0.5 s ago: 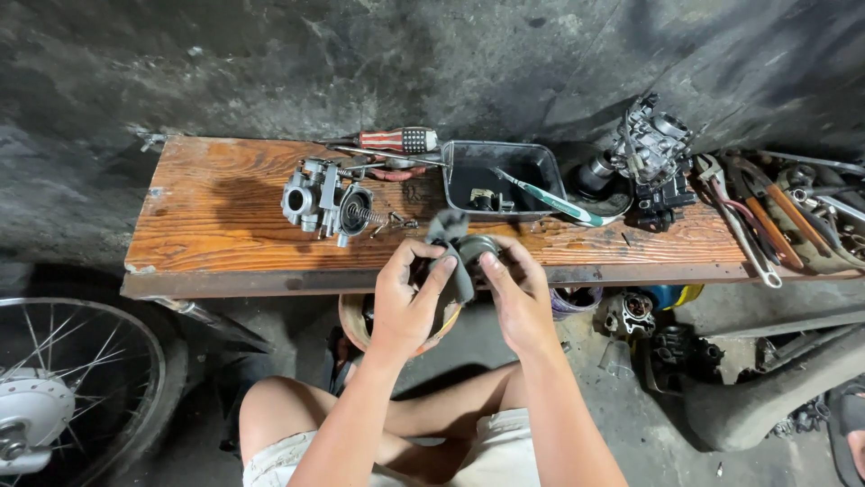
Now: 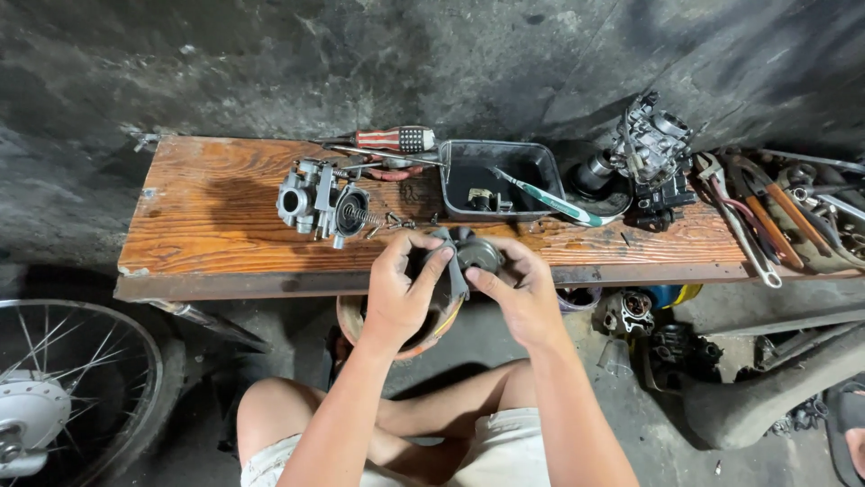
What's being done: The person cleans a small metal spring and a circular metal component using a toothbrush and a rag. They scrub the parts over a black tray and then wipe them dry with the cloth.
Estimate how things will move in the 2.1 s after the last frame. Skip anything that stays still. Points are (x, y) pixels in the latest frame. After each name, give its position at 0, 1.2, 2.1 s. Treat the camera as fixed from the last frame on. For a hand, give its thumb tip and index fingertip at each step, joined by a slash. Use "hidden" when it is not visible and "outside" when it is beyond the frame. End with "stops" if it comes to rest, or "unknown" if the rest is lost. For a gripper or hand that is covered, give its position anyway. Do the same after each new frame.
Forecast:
round metal carburetor cap: (478, 256) (477, 235) (471, 238)
right hand: (465, 271)/(473, 240) (486, 242)/(495, 219) (483, 247)/(492, 219)

